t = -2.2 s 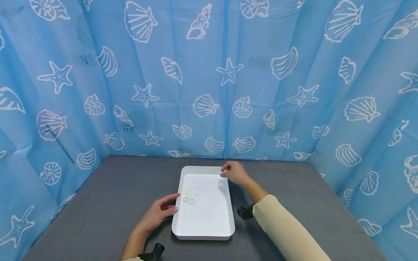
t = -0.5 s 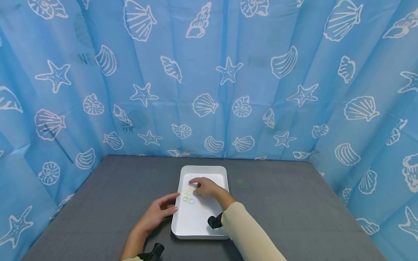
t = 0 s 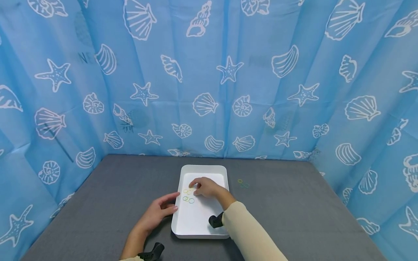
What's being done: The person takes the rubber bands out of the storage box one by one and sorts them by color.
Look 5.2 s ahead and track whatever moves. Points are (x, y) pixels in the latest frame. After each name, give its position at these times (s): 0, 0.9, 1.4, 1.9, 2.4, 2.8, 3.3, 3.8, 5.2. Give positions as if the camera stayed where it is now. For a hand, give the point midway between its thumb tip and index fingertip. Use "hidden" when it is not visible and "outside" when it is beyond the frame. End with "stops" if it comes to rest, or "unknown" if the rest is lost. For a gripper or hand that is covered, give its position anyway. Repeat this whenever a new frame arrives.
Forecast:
yellow rubber band: (191, 188) (193, 192) (193, 192) (195, 192) (202, 181) (214, 175) (228, 176) (240, 178) (245, 180)
right hand: (196, 190) (197, 194) (198, 194) (200, 191) (205, 179) (217, 173) (232, 175) (244, 175) (250, 180)

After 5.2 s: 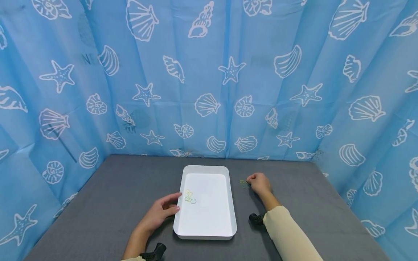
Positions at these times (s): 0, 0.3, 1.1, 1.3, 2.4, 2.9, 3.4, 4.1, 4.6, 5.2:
right hand: (252, 181) (252, 181) (251, 174) (246, 170) (211, 167) (200, 179) (197, 191) (197, 198) stops

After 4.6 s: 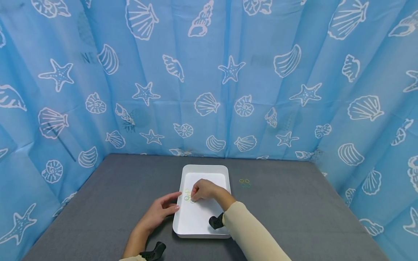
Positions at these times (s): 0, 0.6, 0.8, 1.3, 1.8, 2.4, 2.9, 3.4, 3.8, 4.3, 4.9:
green rubber band: (193, 200) (193, 200) (193, 200) (193, 199) (197, 191) (213, 183) (229, 184) (243, 194) (252, 196) (255, 192) (255, 188)
right hand: (197, 199) (198, 200) (198, 200) (198, 198) (201, 190) (216, 182) (233, 182) (247, 191) (256, 194) (260, 191) (259, 186)

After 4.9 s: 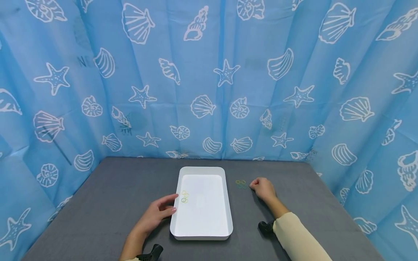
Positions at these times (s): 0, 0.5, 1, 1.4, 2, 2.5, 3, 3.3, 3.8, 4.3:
right hand: (255, 186) (256, 186) (256, 185) (254, 180) (244, 173) (234, 168) (221, 164) (213, 165) (199, 173) (191, 181)

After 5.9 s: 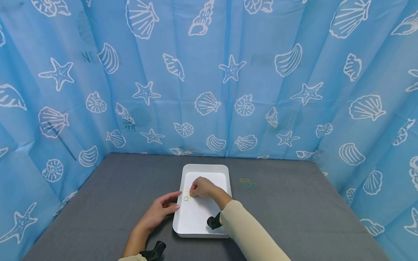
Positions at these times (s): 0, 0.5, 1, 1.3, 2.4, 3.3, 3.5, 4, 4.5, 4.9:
yellow rubber band: (190, 194) (190, 194) (191, 193) (195, 189) (229, 175) (247, 179) (250, 180) stops
right hand: (196, 195) (196, 195) (196, 193) (200, 188) (233, 172) (252, 178) (255, 178) (257, 179) stops

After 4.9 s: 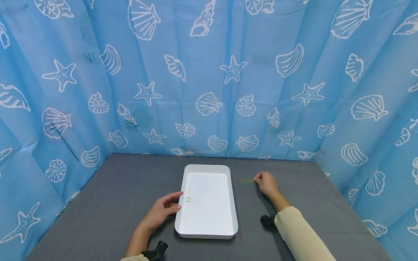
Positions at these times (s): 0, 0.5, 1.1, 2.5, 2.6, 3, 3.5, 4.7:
right hand: (259, 180) (260, 181) (258, 175) (217, 168) (214, 169) (205, 178) (197, 184) (195, 194)

